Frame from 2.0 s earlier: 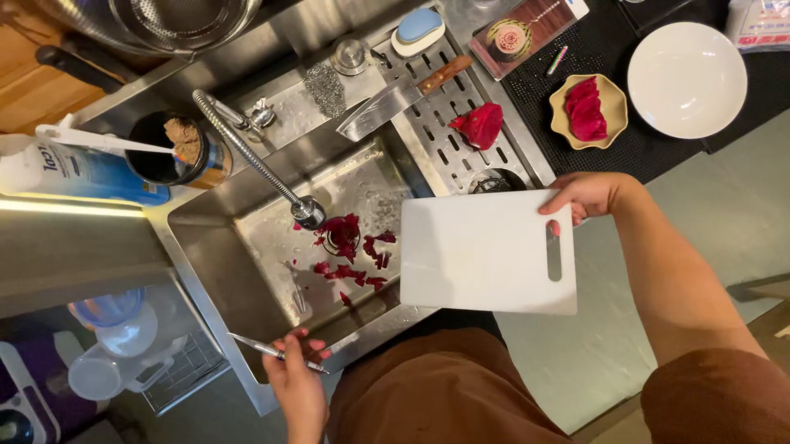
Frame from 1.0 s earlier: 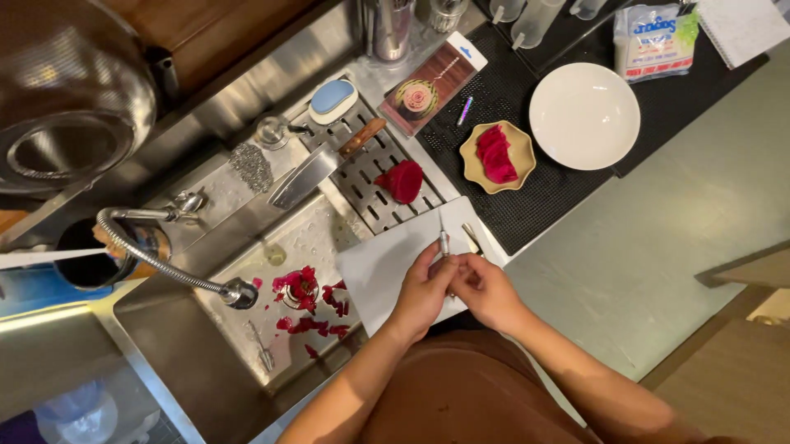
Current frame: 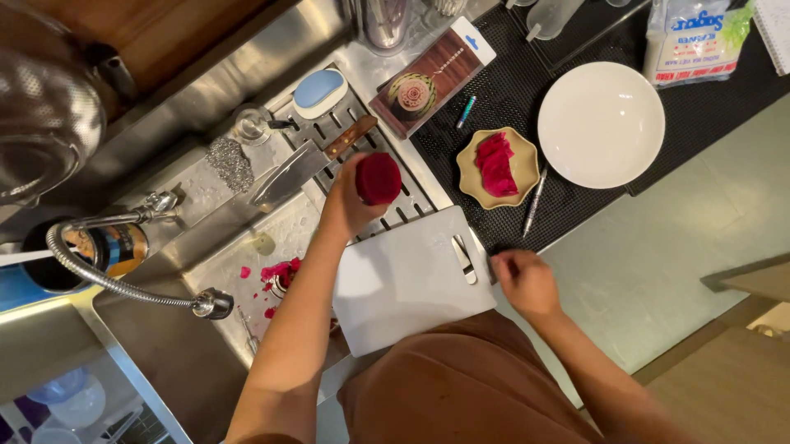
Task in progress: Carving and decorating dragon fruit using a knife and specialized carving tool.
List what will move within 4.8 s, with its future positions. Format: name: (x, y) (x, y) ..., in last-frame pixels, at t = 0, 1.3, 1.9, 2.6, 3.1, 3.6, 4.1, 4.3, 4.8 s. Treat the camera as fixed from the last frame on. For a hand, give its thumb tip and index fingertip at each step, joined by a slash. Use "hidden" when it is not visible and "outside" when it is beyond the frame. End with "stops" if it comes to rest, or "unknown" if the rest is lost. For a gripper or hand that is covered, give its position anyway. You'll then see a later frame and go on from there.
wooden-handled cleaver: (309, 165) (310, 173) (372, 198) (397, 277) stops
large peeled red dragon fruit chunk: (378, 179) (309, 319) (366, 270) (378, 265) stops
left hand: (387, 204)/(373, 160) (313, 346)/(260, 334) (372, 298)/(329, 268) (386, 290)/(344, 260) stops
right hand: (502, 255)/(507, 255) (336, 166)/(324, 161) (381, 247)/(377, 230) (411, 317)/(406, 294) (409, 321)/(404, 299) (406, 319)/(405, 300) (409, 316)/(412, 304) (411, 315)/(415, 306) (408, 309)/(412, 303)

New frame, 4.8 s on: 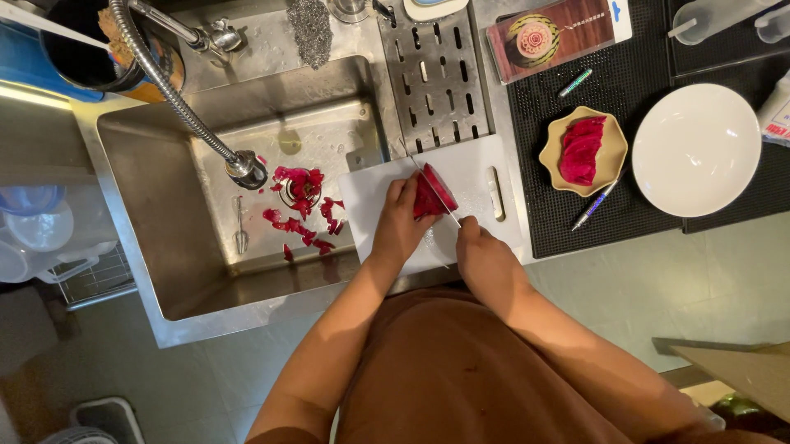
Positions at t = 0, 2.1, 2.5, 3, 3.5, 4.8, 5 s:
wooden-handled cleaver: (447, 210) (464, 171) (474, 164) hidden hidden (476, 177) (473, 176)
large peeled red dragon fruit chunk: (430, 195) (451, 158) (455, 154) (464, 155) (479, 164) (456, 159) (455, 160)
left hand: (438, 216)/(417, 171) (459, 181)/(439, 129) (468, 177)/(447, 128) (468, 183)/(449, 133) (489, 189)/(467, 138) (464, 186)/(450, 130) (462, 186)/(448, 130)
right hand: (464, 241)/(471, 237) (475, 199)/(483, 192) (482, 186)/(490, 170) unknown

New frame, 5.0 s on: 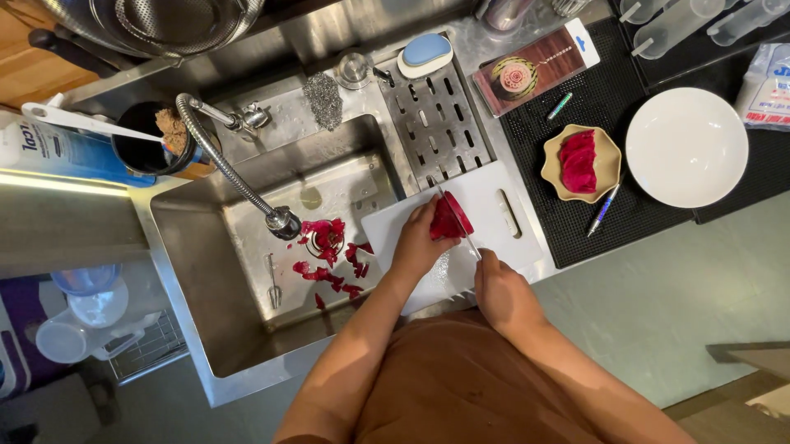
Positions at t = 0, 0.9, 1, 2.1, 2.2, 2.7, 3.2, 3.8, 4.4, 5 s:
wooden-handled cleaver: (464, 232) (461, 227) (462, 227) (460, 215) (467, 237) (459, 227) (461, 230) (478, 219) (515, 214) (535, 228)
large peeled red dragon fruit chunk: (447, 218) (447, 221) (447, 221) (450, 222) (449, 227) (448, 229) (446, 228) (425, 212) (456, 122) (469, 115)
left hand: (458, 242)/(435, 192) (455, 244)/(437, 197) (455, 244)/(437, 197) (453, 249)/(439, 206) (453, 249)/(438, 206) (454, 249)/(437, 207) (454, 248)/(437, 207) (435, 236)/(422, 199) (469, 143)/(445, 102) (476, 146)/(458, 88)
right hand: (479, 266)/(481, 256) (479, 263)/(486, 264) (477, 260)/(485, 261) (478, 256)/(482, 256) (481, 264)/(487, 265) (472, 256)/(481, 255) (474, 259)/(486, 261) (492, 248)/(499, 207) (521, 247)/(516, 215) (538, 258)/(530, 244)

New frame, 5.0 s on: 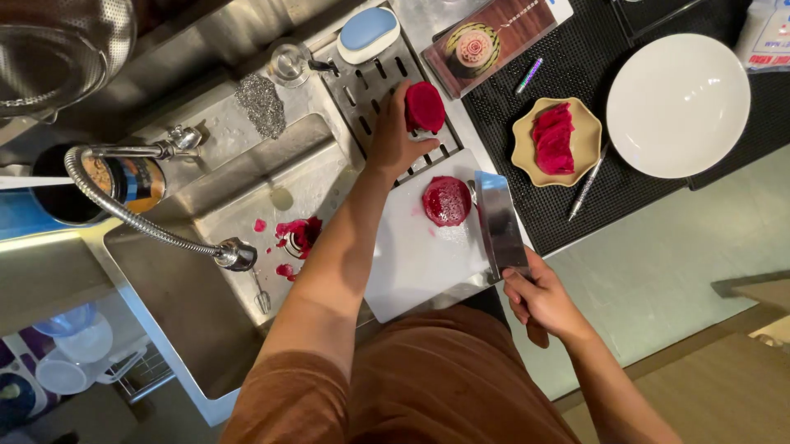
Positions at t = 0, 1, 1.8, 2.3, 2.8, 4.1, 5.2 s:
wooden-handled cleaver: (502, 237) (517, 241) (445, 262) (400, 269) (396, 271) (463, 231) (451, 221)
red dragon fruit slice: (446, 201) (453, 196) (421, 227) (422, 223) (424, 221) (425, 224) (390, 232)
left hand: (436, 142)/(407, 81) (451, 232)/(453, 164) (421, 267)/(404, 210) (405, 280)/(380, 233) (408, 275)/(383, 236) (415, 275)/(391, 229) (379, 294)/(355, 239)
right hand: (506, 271)/(498, 253) (512, 273)/(510, 251) (465, 288)/(469, 272) (431, 286)/(435, 271) (427, 285)/(432, 278) (477, 251)/(498, 235) (464, 249)/(479, 224)

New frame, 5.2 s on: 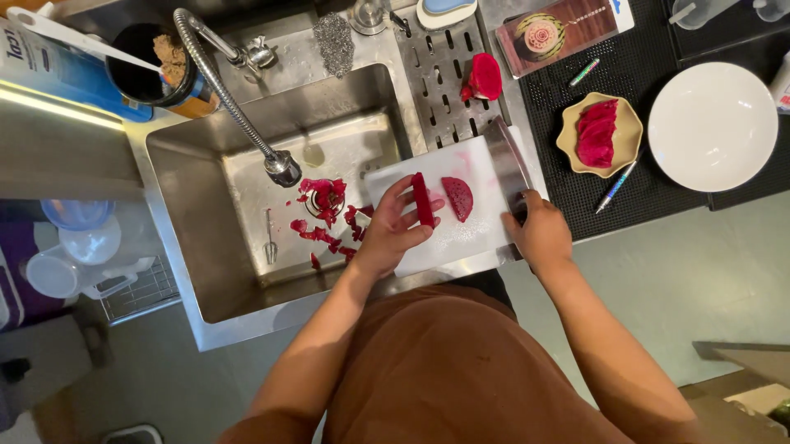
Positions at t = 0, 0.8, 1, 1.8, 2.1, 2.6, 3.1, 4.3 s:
red dragon fruit slice: (422, 201) (430, 205) (427, 206) (442, 204) (449, 220) (443, 212) (446, 214) (431, 192)
left hand: (429, 232)/(415, 177) (426, 206)/(422, 175) (436, 213)/(427, 176) (453, 220)/(451, 180) (454, 239)/(460, 190) (434, 223)/(435, 190) (428, 214)/(436, 195) (405, 192)/(416, 177)
right hand: (506, 216)/(524, 195) (488, 217)/(486, 215) (483, 219)/(473, 221) (496, 214)/(480, 217) (478, 222)/(469, 213) (473, 226)/(467, 216) (473, 224)/(467, 214) (581, 323)/(556, 329)

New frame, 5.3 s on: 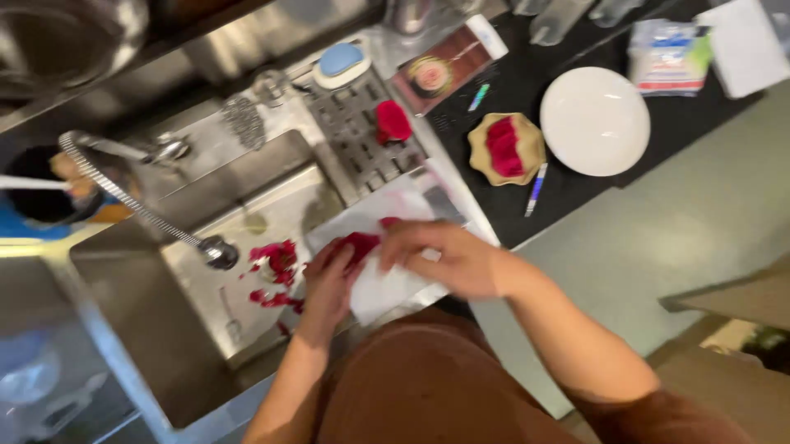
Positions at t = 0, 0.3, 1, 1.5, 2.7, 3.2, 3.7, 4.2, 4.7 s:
wooden-handled cleaver: (442, 205) (437, 207) (391, 261) (390, 260) (378, 260) (378, 261) (368, 248) (369, 250) (357, 238)
red dragon fruit slice: (355, 248) (350, 256) (356, 254) (370, 253) stops
left hand: (347, 248)/(349, 236) (341, 252)/(343, 248) (365, 262)/(346, 259) (370, 261)/(360, 256) (369, 259)/(363, 254) stops
right hand: (409, 269)/(401, 277) (442, 251)/(451, 230) (410, 289)/(409, 271) (409, 290)/(407, 278) (399, 292)/(400, 280) (399, 292)/(403, 285) (397, 284)/(398, 275) (399, 287)/(399, 274) (392, 279)/(391, 269)

